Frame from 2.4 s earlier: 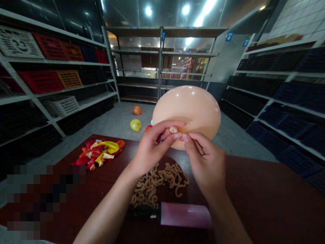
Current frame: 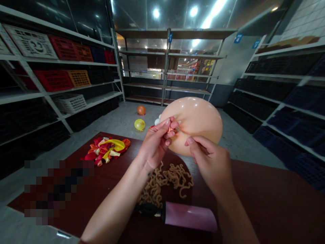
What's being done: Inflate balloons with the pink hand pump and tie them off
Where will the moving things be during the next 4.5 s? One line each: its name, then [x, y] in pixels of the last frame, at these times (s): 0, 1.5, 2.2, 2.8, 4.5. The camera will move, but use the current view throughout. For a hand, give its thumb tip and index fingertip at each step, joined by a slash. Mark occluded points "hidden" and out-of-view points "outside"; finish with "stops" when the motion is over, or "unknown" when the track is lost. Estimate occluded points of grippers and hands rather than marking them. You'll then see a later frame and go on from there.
peach balloon: [192, 124] [193, 136] stops
pink hand pump: [182, 216] [182, 216] [172, 211] [164, 201] [179, 205]
left hand: [173, 121]/[175, 119] [156, 143]/[156, 136] [121, 188]/[123, 176] [110, 161]/[111, 150] unknown
right hand: [188, 139]/[184, 146] [207, 155]/[201, 162] [176, 217]/[180, 198] [158, 195]/[163, 197] [186, 191]/[170, 193]

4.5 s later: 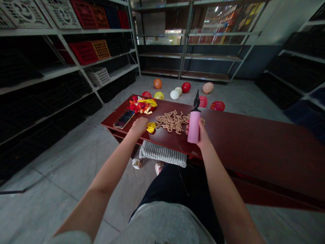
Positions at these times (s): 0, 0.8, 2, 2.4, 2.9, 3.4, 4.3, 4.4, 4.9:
pink hand pump: [194, 123] [192, 126] [195, 135] [195, 135] [195, 136] [190, 137] [187, 127] [187, 126] [190, 125]
yellow balloon: hidden [165, 117] [164, 110] [167, 111] [169, 111] [164, 114] [133, 108] [133, 107] [147, 94]
right hand: [200, 117]/[188, 122] [196, 121]/[184, 126] [194, 131]/[190, 143] [194, 131]/[188, 140] [195, 131]/[189, 142] [187, 133]/[182, 134] [192, 135]/[195, 128] stops

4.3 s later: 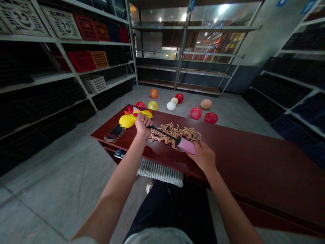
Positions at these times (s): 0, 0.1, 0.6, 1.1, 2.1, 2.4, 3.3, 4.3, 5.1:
pink hand pump: [184, 144] [183, 143] [186, 142] [183, 145] [187, 142] [189, 140] [181, 144] [195, 138] [183, 143]
yellow balloon: [127, 121] [127, 121] [143, 108] [147, 127] [127, 107] [148, 109] [125, 122] [159, 112] [123, 122]
left hand: [138, 109]/[142, 121] [136, 107]/[141, 120] [158, 113]/[160, 123] [161, 124]/[163, 132] [144, 103]/[151, 114] [165, 110]/[169, 122] [143, 118]/[144, 126] [175, 112]/[179, 124] [142, 116]/[144, 124]
right hand: [188, 150]/[191, 143] [188, 149]/[191, 142] [189, 148]/[192, 141] [188, 149]/[191, 143] [188, 147]/[194, 141] [191, 146]/[195, 140] [186, 150]/[189, 143] [193, 143]/[198, 137] [185, 148]/[189, 141]

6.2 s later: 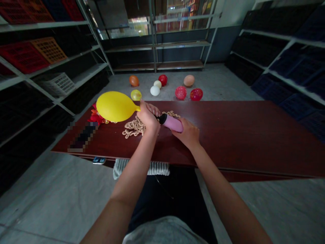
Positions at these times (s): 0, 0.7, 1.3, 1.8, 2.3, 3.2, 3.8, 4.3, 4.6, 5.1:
pink hand pump: [171, 123] [160, 132] [169, 124] [175, 121] [163, 128] [165, 126] [173, 123] [164, 127] [162, 129] [161, 128]
yellow balloon: [116, 107] [84, 128] [17, 80] [118, 93] [107, 121] [38, 101] [115, 103] [109, 124] [99, 125] [51, 105]
left hand: [141, 98]/[149, 112] [108, 113]/[114, 125] [87, 75]/[104, 98] [144, 91]/[153, 108] [129, 111]/[134, 121] [87, 89]/[98, 106] [139, 98]/[148, 112] [131, 111]/[137, 120] [123, 112]/[127, 122] [76, 90]/[98, 107]
right hand: [173, 129]/[176, 119] [167, 136]/[169, 126] [172, 131]/[175, 120] [174, 128]/[179, 118] [169, 133]/[170, 124] [171, 132]/[173, 122] [175, 128]/[179, 120] [172, 132]/[172, 124] [170, 133]/[171, 125] [169, 133]/[171, 124]

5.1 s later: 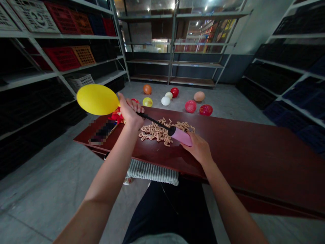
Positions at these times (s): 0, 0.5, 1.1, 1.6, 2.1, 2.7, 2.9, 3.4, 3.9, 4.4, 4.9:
pink hand pump: [179, 135] [190, 130] [180, 134] [178, 137] [190, 131] [187, 131] [181, 135] [178, 137] [192, 131] [190, 130] [179, 138]
yellow balloon: [98, 100] [137, 86] [135, 119] [100, 116] [118, 68] [147, 104] [133, 116] [98, 109] [130, 64] [152, 95] [123, 118]
left hand: [117, 91]/[130, 108] [157, 89]/[164, 104] [153, 113]/[156, 122] [124, 109]/[126, 119] [149, 80]/[154, 97] [165, 105]/[168, 116] [153, 112]/[153, 121] [124, 105]/[126, 115] [158, 75]/[163, 93] [171, 100]/[175, 112] [144, 115]/[145, 124]
right hand: [183, 142]/[185, 134] [189, 138]/[193, 131] [185, 141]/[187, 134] [182, 143]/[185, 135] [187, 139]/[192, 131] [187, 138]/[192, 132] [186, 140]/[188, 135] [184, 143]/[186, 136] [186, 139]/[192, 132] [188, 138]/[193, 132] [184, 142]/[186, 136]

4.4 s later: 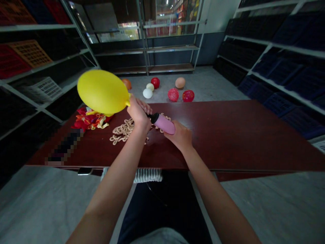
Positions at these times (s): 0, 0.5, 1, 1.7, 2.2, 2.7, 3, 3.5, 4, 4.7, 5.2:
pink hand pump: [162, 123] [154, 133] [150, 133] [162, 124] [152, 133] [150, 133] [159, 125] [161, 124] [152, 133] [159, 125] [163, 123]
yellow balloon: [103, 91] [77, 126] outside [104, 97] [76, 134] outside [23, 75] [105, 83] [76, 124] [29, 77] [106, 92]
left hand: [133, 93]/[139, 106] [108, 116]/[110, 127] [57, 100]/[72, 119] [132, 97]/[138, 112] [105, 121]/[107, 131] [53, 98]/[62, 119] [81, 70]/[95, 95] [135, 99]/[137, 111] [108, 116]/[110, 127] [86, 82]/[93, 100] [137, 100]/[139, 111]
right hand: [164, 131]/[169, 123] [161, 136]/[163, 129] [160, 137]/[162, 129] [165, 131]/[170, 125] [162, 137]/[163, 130] [159, 138]/[160, 128] [164, 133]/[166, 125] [166, 132]/[168, 124] [161, 137]/[161, 129] [164, 132]/[168, 123] [164, 129]/[171, 124]

